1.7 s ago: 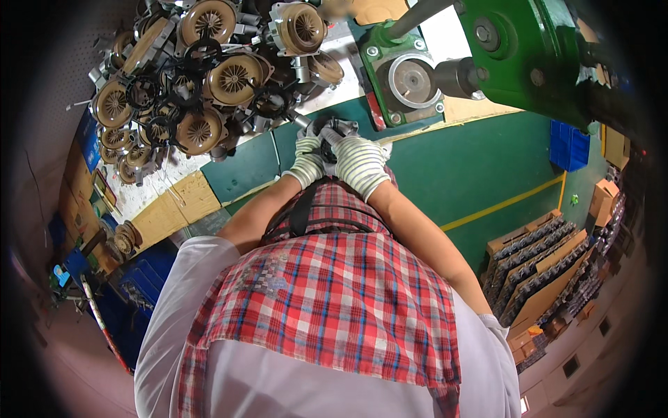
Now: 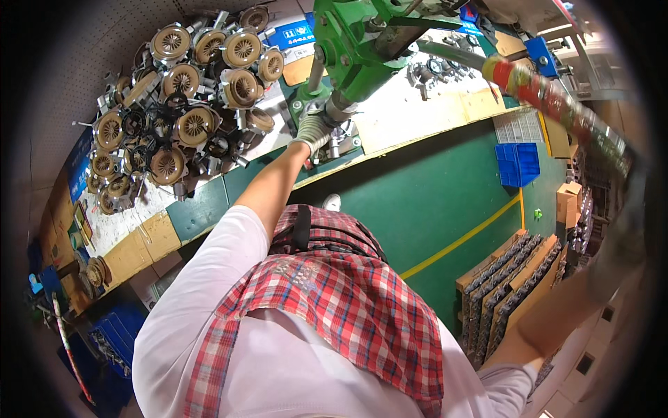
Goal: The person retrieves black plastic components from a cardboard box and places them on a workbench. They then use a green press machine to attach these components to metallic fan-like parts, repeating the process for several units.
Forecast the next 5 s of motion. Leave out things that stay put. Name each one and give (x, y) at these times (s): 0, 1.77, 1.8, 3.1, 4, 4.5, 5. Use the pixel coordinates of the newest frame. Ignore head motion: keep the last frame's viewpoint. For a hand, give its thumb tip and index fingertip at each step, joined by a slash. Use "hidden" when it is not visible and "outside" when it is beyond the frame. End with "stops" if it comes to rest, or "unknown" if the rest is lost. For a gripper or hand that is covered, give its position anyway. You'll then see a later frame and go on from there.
metal fan-like pump housing: (334, 134) (329, 156) (311, 162) (374, 160) hidden hidden hidden
metal fan-like pump housing: (120, 188) (120, 188) (120, 188) (120, 188) (120, 188) (120, 188) (135, 203)
black plastic ring bracket: hidden hidden hidden hidden hidden (251, 139) (282, 165)
left hand: (335, 113)/(334, 104) (325, 151)/(324, 134) (315, 155)/(313, 141) (319, 192)/(317, 167) (208, 169)/(202, 160) (120, 202)/(117, 207) (143, 203)/(136, 205)

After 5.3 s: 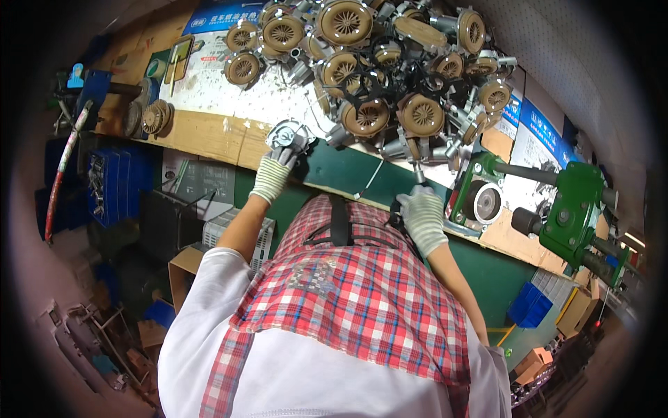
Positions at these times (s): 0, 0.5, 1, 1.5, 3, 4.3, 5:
metal fan-like pump housing: (289, 138) (295, 139) (409, 205) (419, 203) (418, 205) (473, 201) (473, 204)
black plastic ring bracket: (398, 213) (384, 232) (437, 230) (422, 211) (410, 207) hidden hidden
press lever with red taped grip: hidden hidden hidden hidden hidden (620, 308) (547, 316)
left hand: (288, 166)/(292, 153) (294, 141)/(287, 124) (403, 213)/(402, 190) (411, 208)/(425, 189) (402, 220)/(406, 185) (482, 199)/(490, 181) (474, 196)/(487, 182)
right hand: (403, 206)/(401, 197) (387, 237)/(388, 240) (442, 232)/(450, 224) (426, 217)/(441, 205) (410, 224)/(422, 198) (608, 321)/(620, 313) (511, 331)/(526, 324)

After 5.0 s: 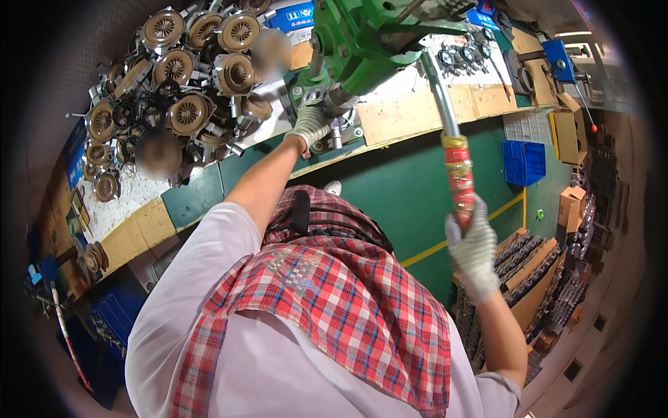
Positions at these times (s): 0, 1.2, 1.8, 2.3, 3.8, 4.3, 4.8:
metal fan-like pump housing: (336, 121) (288, 158) (271, 181) (320, 173) hidden hidden hidden
metal fan-like pump housing: (105, 187) (105, 187) (105, 187) (105, 187) (135, 209) (141, 215) (153, 221)
black plastic ring bracket: hidden (287, 157) (272, 180) (320, 171) hidden hidden hidden
black plastic ring bracket: hidden hidden hidden hidden (186, 119) (175, 117) (201, 137)
black plastic ring bracket: hidden hidden hidden hidden (139, 149) (139, 149) (127, 195)
press lever with red taped grip: (457, 167) outside hidden hidden hidden hidden hidden
left hand: (331, 114)/(331, 92) (283, 137)/(290, 134) (266, 169)/(263, 160) (304, 189)/(303, 159) (146, 218)/(140, 214) (128, 212)/(131, 217) (163, 226)/(149, 218)
right hand: (454, 214)/(470, 192) (561, 66)/(563, 54) (349, 162)/(345, 150) (331, 181)/(322, 162) (308, 197)/(308, 189) (140, 163)/(139, 151) (168, 147)/(176, 135)

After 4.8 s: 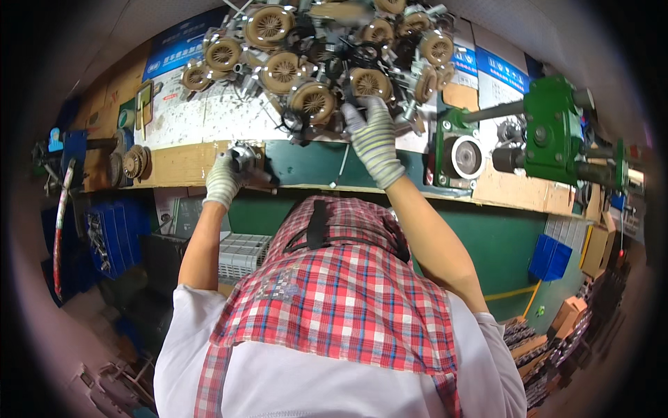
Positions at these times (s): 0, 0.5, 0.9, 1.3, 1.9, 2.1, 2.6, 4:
metal fan-like pump housing: (246, 163) (315, 163) (321, 178) (423, 204) (404, 178) (420, 179) (410, 173) (424, 162)
black plastic ring bracket: (353, 113) (410, 180) (402, 178) (407, 171) (445, 211) (434, 198) (398, 179) (390, 182)
black plastic ring bracket: (295, 123) (414, 180) stops
left hand: (248, 173)/(235, 156) (303, 160)/(299, 156) (287, 188)/(294, 170) (374, 212)/(386, 194) (369, 181)/(377, 165) (403, 186)/(406, 164) (396, 172)/(393, 154) (388, 168)/(388, 161)
right hand: (346, 105)/(357, 99) (421, 181)/(417, 181) (387, 189)/(384, 201) (420, 163)/(421, 161) (455, 209)/(457, 209) (445, 196)/(447, 197) (405, 181)/(415, 165) (392, 190)/(397, 165)

